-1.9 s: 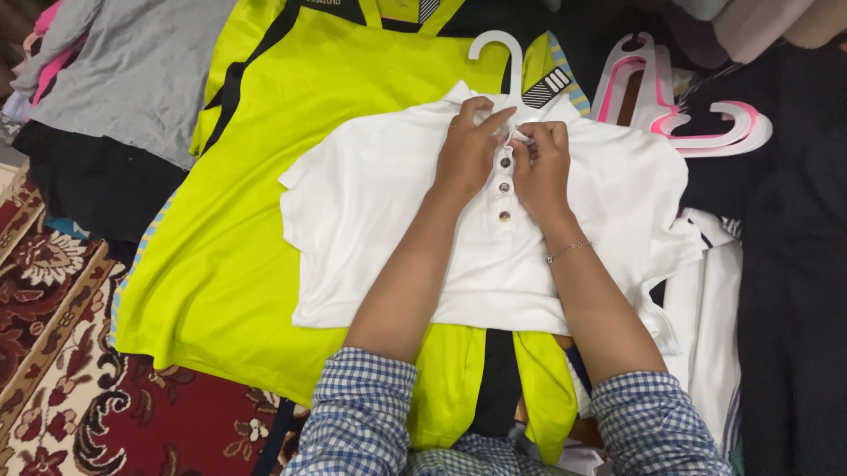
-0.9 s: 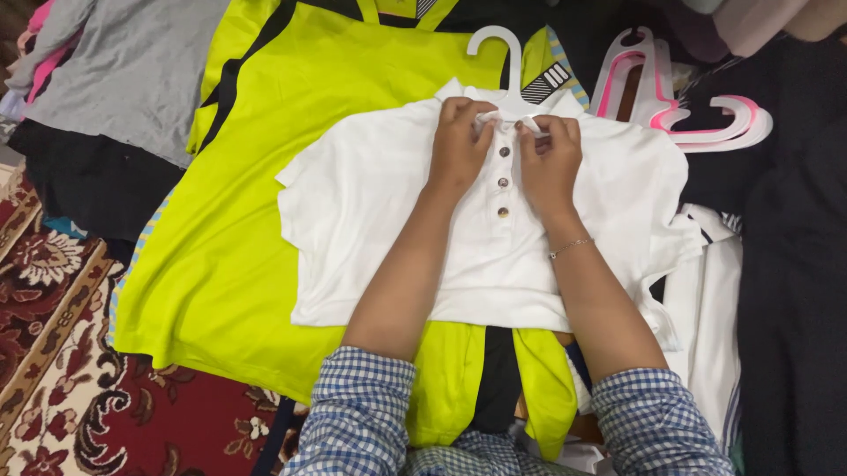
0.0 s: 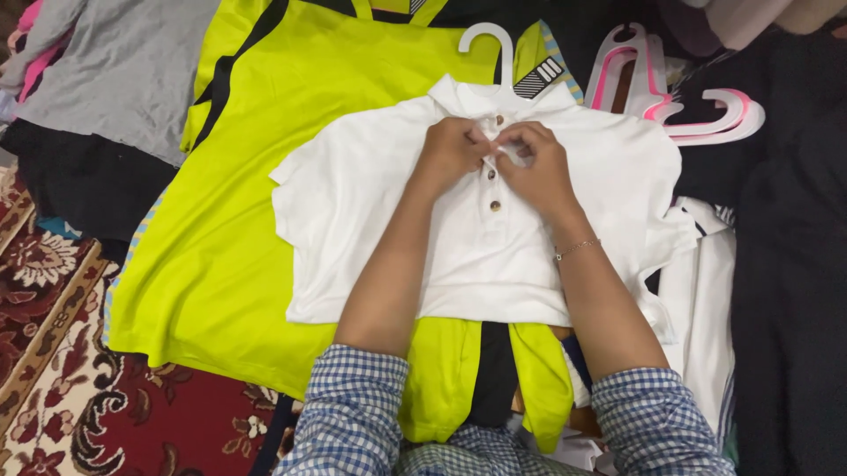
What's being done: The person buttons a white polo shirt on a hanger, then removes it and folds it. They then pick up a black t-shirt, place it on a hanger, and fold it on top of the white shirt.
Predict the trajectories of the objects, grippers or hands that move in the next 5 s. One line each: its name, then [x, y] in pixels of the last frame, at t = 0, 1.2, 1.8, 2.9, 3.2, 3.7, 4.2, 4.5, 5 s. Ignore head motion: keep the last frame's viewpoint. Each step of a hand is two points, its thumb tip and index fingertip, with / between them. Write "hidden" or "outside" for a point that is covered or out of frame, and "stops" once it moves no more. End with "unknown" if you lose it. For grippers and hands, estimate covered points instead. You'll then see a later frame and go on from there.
left hand: [486, 145]/[484, 144] [484, 151]/[480, 146] [485, 172]/[485, 160] [485, 169]/[486, 160] [480, 167]/[480, 158] [473, 162]/[481, 150] [487, 205]/[500, 196] [480, 205]/[487, 187] [483, 192]/[490, 187]
right hand: [496, 157]/[498, 143] [500, 148]/[501, 144] [504, 186]/[495, 168] [495, 183]/[505, 165] [503, 174]/[498, 163] [504, 173]/[507, 163] [517, 194]/[511, 181] [496, 211]/[491, 190] [502, 208]/[500, 193]

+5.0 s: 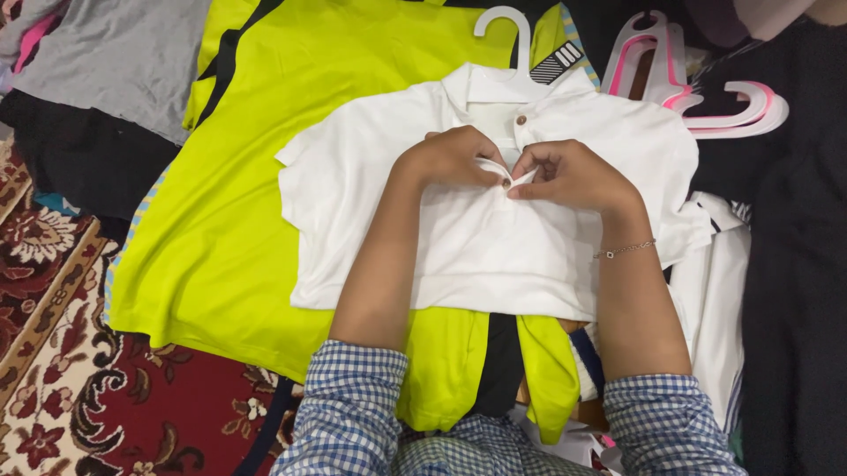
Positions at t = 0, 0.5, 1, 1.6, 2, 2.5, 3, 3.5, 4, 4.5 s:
white polo shirt: [495, 204] [495, 203] [496, 202] [498, 202] [503, 204] [494, 192] [447, 135] [434, 97] [381, 82] [390, 92]
white plastic hanger: [521, 73] [521, 73] [521, 73] [523, 70] [523, 76] [505, 45] outside outside hidden hidden
left hand: [497, 180]/[504, 174] [496, 189]/[495, 174] [503, 188]/[492, 175] [395, 109]/[430, 80] [397, 112]/[401, 94] [346, 66]/[329, 64] [280, 115]/[285, 98] [307, 105]/[311, 115] [195, 83]/[218, 73] [168, 97]/[188, 100]
right hand: [515, 197]/[514, 182] [514, 199]/[514, 185] [509, 196]/[511, 183] [598, 119]/[593, 103] [600, 120]/[599, 94] [589, 75]/[583, 60] [533, 16]/outside outside outside outside

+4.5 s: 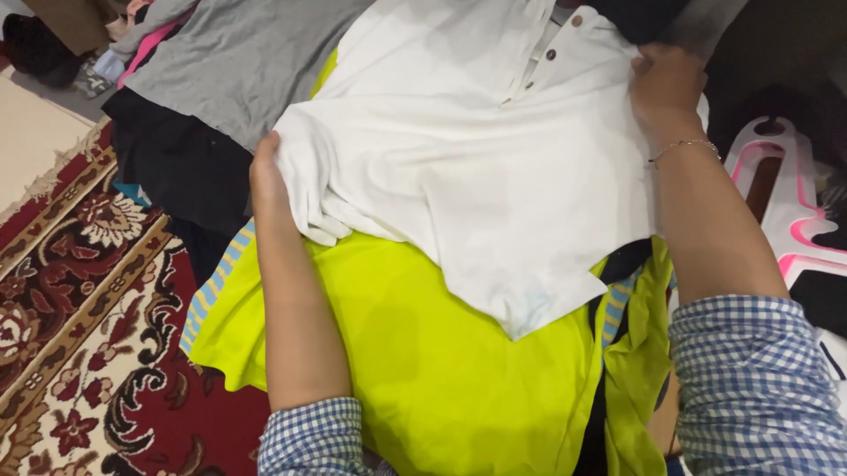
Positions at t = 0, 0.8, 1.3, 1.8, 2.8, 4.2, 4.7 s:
white polo shirt: [483, 152] [496, 154] [492, 163] [475, 191] [464, 247] stops
left hand: [276, 133]/[289, 133] [307, 215]/[259, 198] [289, 222]/[274, 202] [247, 253]/[226, 225] [355, 221]/[355, 201] [567, 235]/[550, 196] [442, 193]/[417, 161]
right hand: [641, 60]/[635, 51] [518, 350]/[535, 321] [526, 333]/[537, 303] [583, 299]/[576, 296] [662, 299]/[663, 291] [587, 218]/[588, 188] [552, 241]/[574, 198]

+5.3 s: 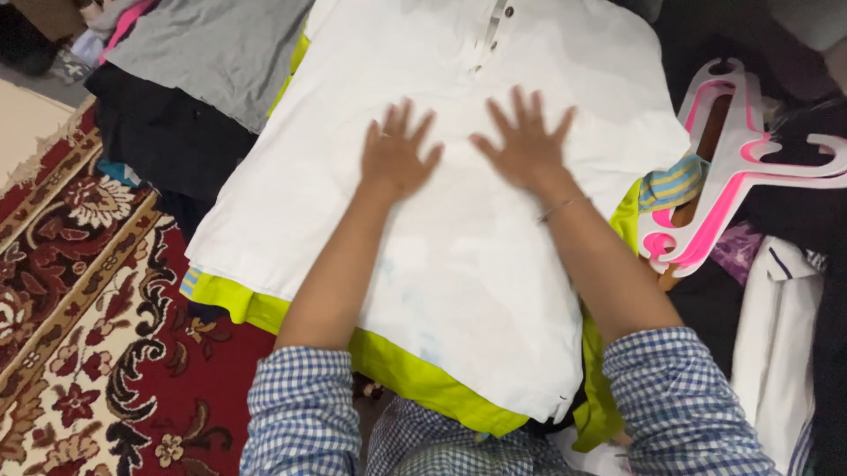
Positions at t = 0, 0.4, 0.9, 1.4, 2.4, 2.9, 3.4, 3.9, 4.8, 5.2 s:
left hand: [440, 147]/[430, 113] [447, 155]/[420, 116] [492, 204]/[464, 160] [515, 266]/[502, 209] [798, 282]/[790, 256] [846, 293]/outside [846, 272]/[808, 277] outside/[846, 271] [782, 220]/[736, 213] [751, 208]/[751, 208]
right hand: [474, 137]/[490, 103] [502, 151]/[521, 111] [532, 222]/[554, 174] [514, 298]/[516, 230] outside outside outside outside outside outside

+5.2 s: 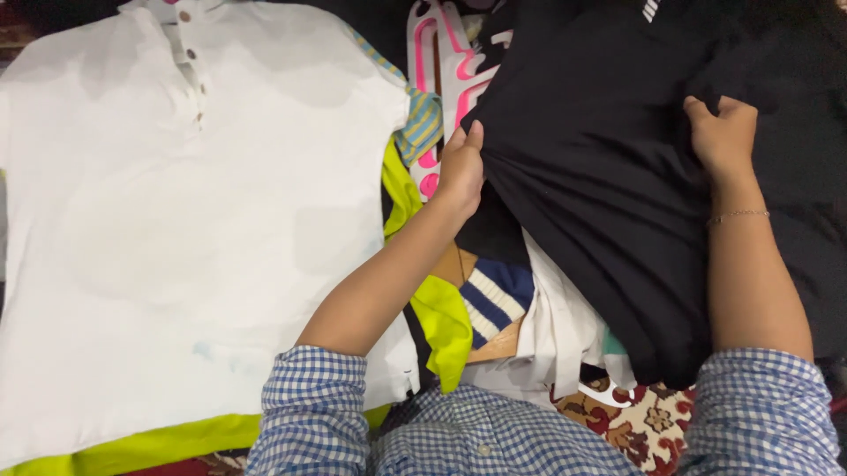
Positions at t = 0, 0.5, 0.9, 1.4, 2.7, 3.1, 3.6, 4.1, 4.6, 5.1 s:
black t-shirt: [615, 159] [568, 168] [518, 182] [460, 193] [371, 193] [374, 186] [365, 179] [251, 165] [319, 190] [313, 212]
left hand: [476, 123]/[486, 120] [425, 123]/[440, 116] [382, 125]/[396, 113] [306, 140]/[319, 133] [143, 185]/[159, 217] [127, 180]/[154, 174] [132, 169]/[149, 145] outside [130, 243]/[139, 247] [165, 306]/[159, 282]
right hand: [689, 99]/[716, 123] [631, 85]/[635, 103] [580, 78]/[591, 98] [497, 84]/[507, 101] [469, 74]/[491, 92] [539, 21]/[555, 60] [556, 16]/[542, 5] outside [489, 106]/[493, 97] [523, 177]/[549, 181]

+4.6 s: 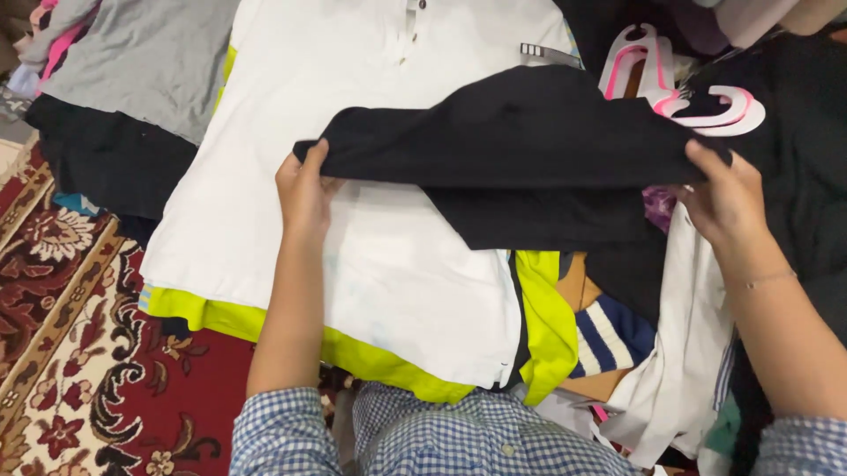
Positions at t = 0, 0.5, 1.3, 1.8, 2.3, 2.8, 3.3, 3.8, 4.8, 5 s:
black t-shirt: [529, 159] [516, 172] [524, 204] [521, 224] [525, 233] [519, 230] [526, 213] [516, 225] stops
left hand: [323, 141]/[325, 147] [329, 204]/[333, 182] [335, 236]/[357, 234] [365, 215]/[352, 225] [488, 138]/[480, 150] [477, 132]/[475, 150] [379, 93]/[377, 90] [375, 121]/[381, 102] [361, 133]/[346, 107] [334, 109]/[341, 105]
right hand: [688, 145]/[694, 137] [682, 226]/[713, 240] [671, 281]/[661, 262] [642, 291]/[663, 263] [666, 169]/[670, 171] [668, 168]/[677, 166] [677, 167]/[682, 164] [658, 176]/[663, 195] [666, 217]/[684, 196] [661, 200]/[660, 184]

